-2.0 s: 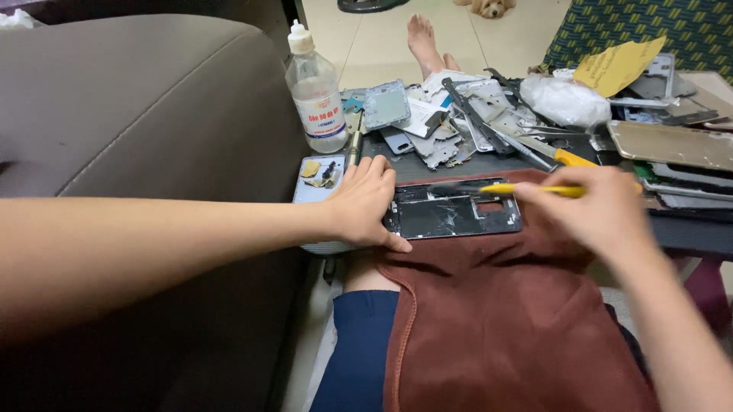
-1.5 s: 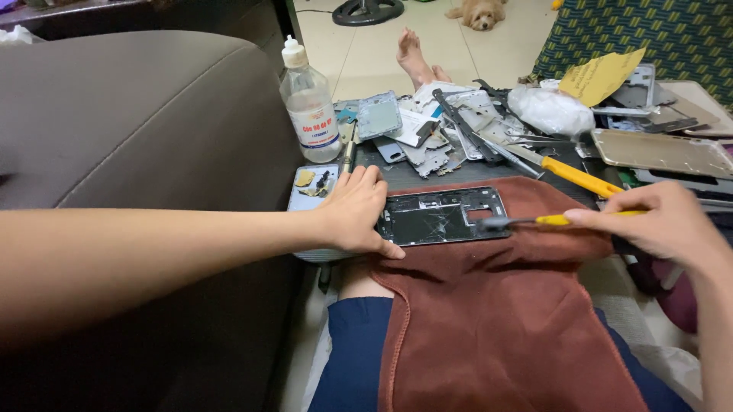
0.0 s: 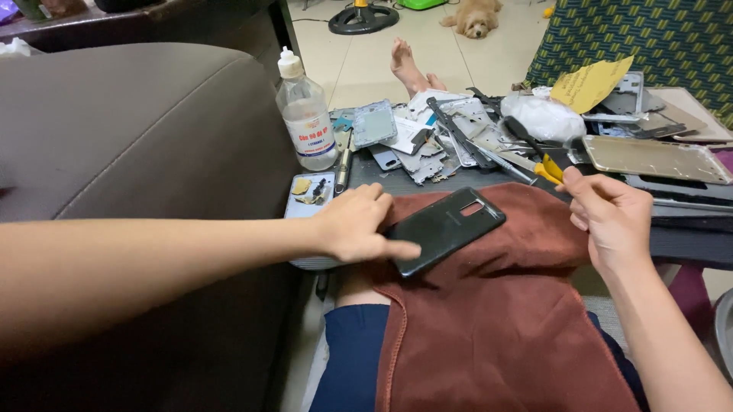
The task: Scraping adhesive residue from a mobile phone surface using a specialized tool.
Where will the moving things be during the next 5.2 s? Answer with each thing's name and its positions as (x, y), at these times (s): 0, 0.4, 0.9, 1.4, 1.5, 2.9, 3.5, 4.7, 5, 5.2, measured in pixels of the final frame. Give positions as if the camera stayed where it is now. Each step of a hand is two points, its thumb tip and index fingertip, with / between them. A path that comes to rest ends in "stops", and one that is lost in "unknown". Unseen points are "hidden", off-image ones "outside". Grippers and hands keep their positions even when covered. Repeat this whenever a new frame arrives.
yellow and black toothbrush: (553, 171) (544, 174) (501, 196) (514, 188) (513, 194) (503, 202) (495, 204) (489, 212) stops
left hand: (413, 253)/(377, 218) (419, 278)/(381, 233) (404, 272)/(399, 220) (403, 278)/(384, 229) (405, 278)/(388, 227) (408, 276)/(396, 221) (408, 276)/(395, 221) (389, 274)/(384, 224) (389, 268)/(383, 218) (399, 272)/(384, 222)
right hand: (574, 172)/(565, 188) (560, 181)/(557, 197) (519, 200)/(521, 188) (490, 189)/(521, 197) (481, 198)/(514, 204) (478, 207)/(515, 207) (473, 210)/(509, 209) (472, 217)/(499, 213) stops

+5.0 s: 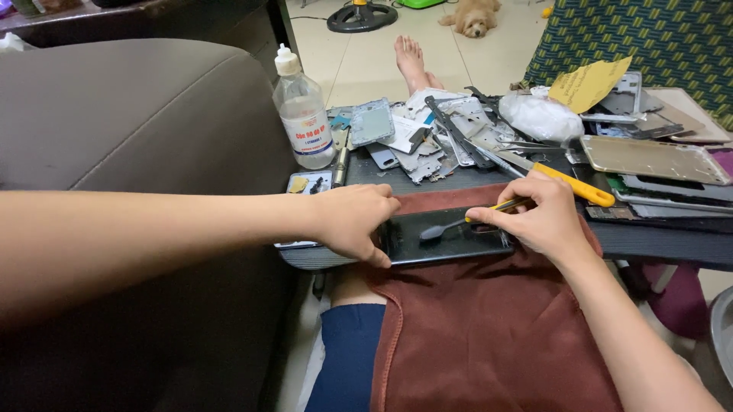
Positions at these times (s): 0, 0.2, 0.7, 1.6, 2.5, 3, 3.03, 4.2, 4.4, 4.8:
yellow and black toothbrush: (490, 212) (489, 209) (490, 214) (488, 211) (500, 203) (491, 213) (492, 213) (497, 210) (492, 216) (506, 214)
left hand: (390, 266)/(385, 215) (400, 270)/(385, 220) (407, 275)/(386, 223) (403, 274)/(387, 225) (401, 275)/(386, 223) (401, 276)/(384, 225) (401, 276)/(384, 225) (376, 271)/(393, 215) stops
right hand: (474, 215)/(504, 213) (475, 216)/(501, 209) (478, 209)/(508, 204) (474, 214)/(503, 210) (486, 203)/(517, 209) (479, 214)/(510, 217) (479, 212)/(511, 216) (483, 212)/(511, 212) (477, 218)/(505, 217) (502, 196)/(523, 209)

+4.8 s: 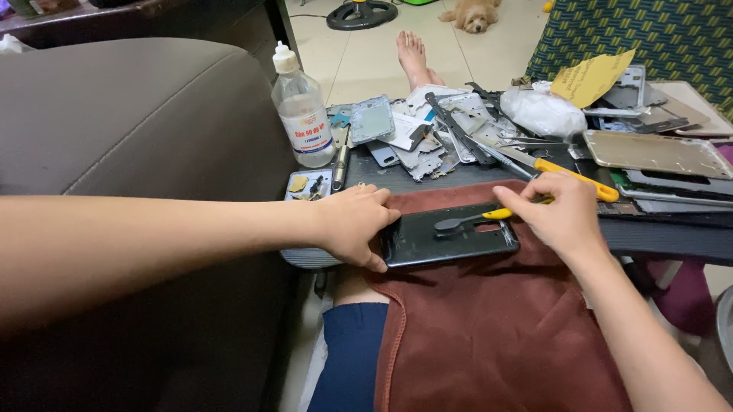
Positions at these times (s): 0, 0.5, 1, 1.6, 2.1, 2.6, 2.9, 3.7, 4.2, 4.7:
yellow and black toothbrush: (506, 212) (555, 203) (524, 214) (529, 212) (524, 215) (511, 220) (513, 221) stops
left hand: (379, 271)/(387, 223) (378, 272)/(386, 224) (378, 271)/(385, 223) (373, 266)/(387, 223) (384, 271)/(387, 221) (382, 271)/(390, 223) (382, 273)/(391, 222) (381, 272)/(385, 225) (376, 266)/(380, 221) (339, 276)/(340, 227)
right hand: (502, 194)/(523, 207) (561, 184)/(582, 189) (525, 191)/(543, 203) (534, 190)/(551, 204) (527, 193)/(546, 205) (508, 197)/(526, 211) (511, 198)/(530, 210) (510, 197)/(530, 212) stops

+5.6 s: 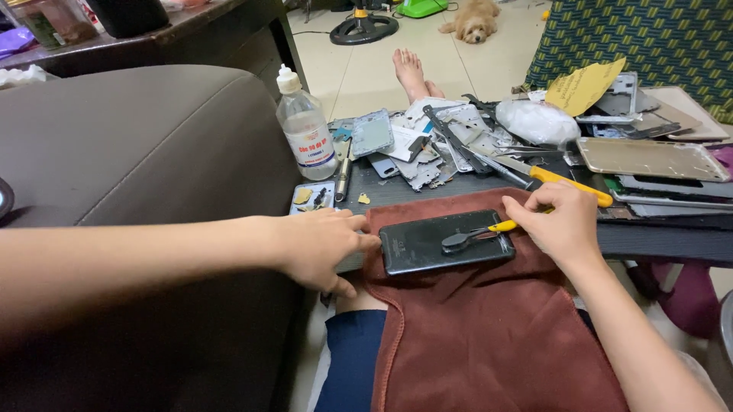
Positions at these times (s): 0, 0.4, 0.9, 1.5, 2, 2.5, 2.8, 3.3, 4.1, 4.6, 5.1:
left hand: (348, 296)/(367, 253) (362, 279)/(381, 230) (334, 292)/(352, 241) (368, 297)/(396, 222) (377, 310)/(398, 235) (375, 310)/(394, 239) (376, 297)/(382, 255) (392, 283)/(375, 253) (392, 291)/(378, 252) stops
right hand: (507, 202)/(528, 217) (506, 202)/(524, 224) (507, 201)/(525, 226) (518, 198)/(536, 213) (514, 200)/(532, 213) (517, 198)/(534, 210) (518, 194)/(536, 206) (525, 207)/(536, 218) (516, 198)/(531, 216) stops

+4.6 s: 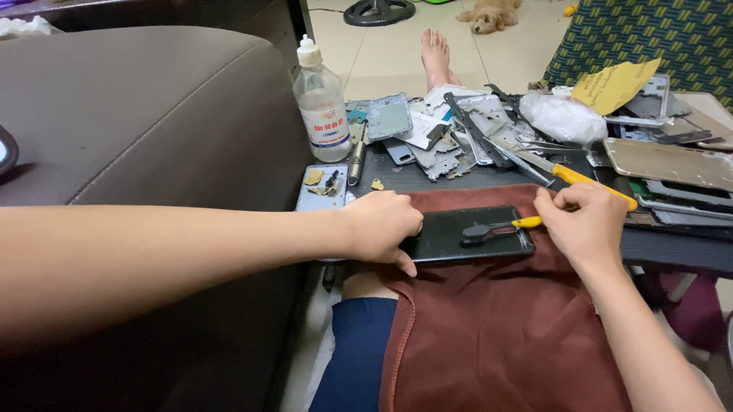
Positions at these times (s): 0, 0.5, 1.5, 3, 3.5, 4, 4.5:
yellow and black toothbrush: (534, 221) (531, 221) (535, 219) (532, 220) (503, 218) (502, 214) (530, 211)
left hand: (409, 279)/(393, 241) (408, 278)/(392, 238) (409, 277)/(393, 241) (402, 269)/(389, 215) (398, 269)/(387, 219) (409, 268)/(388, 229) (399, 265)/(383, 229)
right hand: (544, 195)/(556, 212) (539, 194)/(553, 209) (549, 192)/(561, 207) (544, 193)/(558, 211) (516, 189)/(530, 210) (514, 185)/(524, 211) (545, 190)/(556, 209)

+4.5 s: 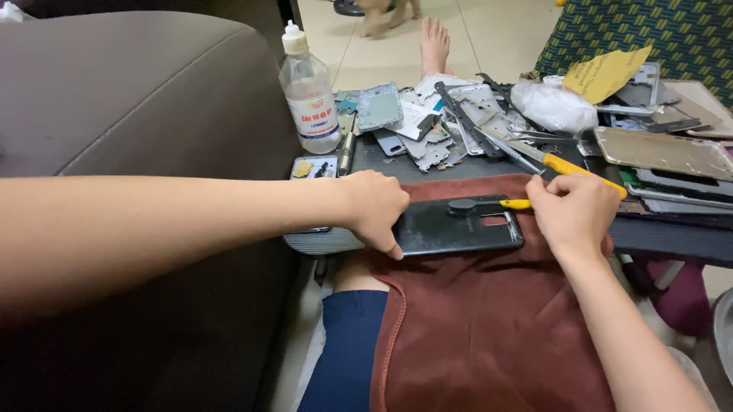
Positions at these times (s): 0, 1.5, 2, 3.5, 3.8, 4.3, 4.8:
yellow and black toothbrush: (523, 204) (486, 211) (533, 208) (517, 203) (525, 199) (535, 134) (527, 164)
right hand: (539, 182)/(549, 200) (496, 185)/(506, 211) (541, 184)/(555, 200) (529, 175)/(543, 199) (531, 164)/(554, 191) (551, 163)/(535, 179) (560, 174)/(555, 172)

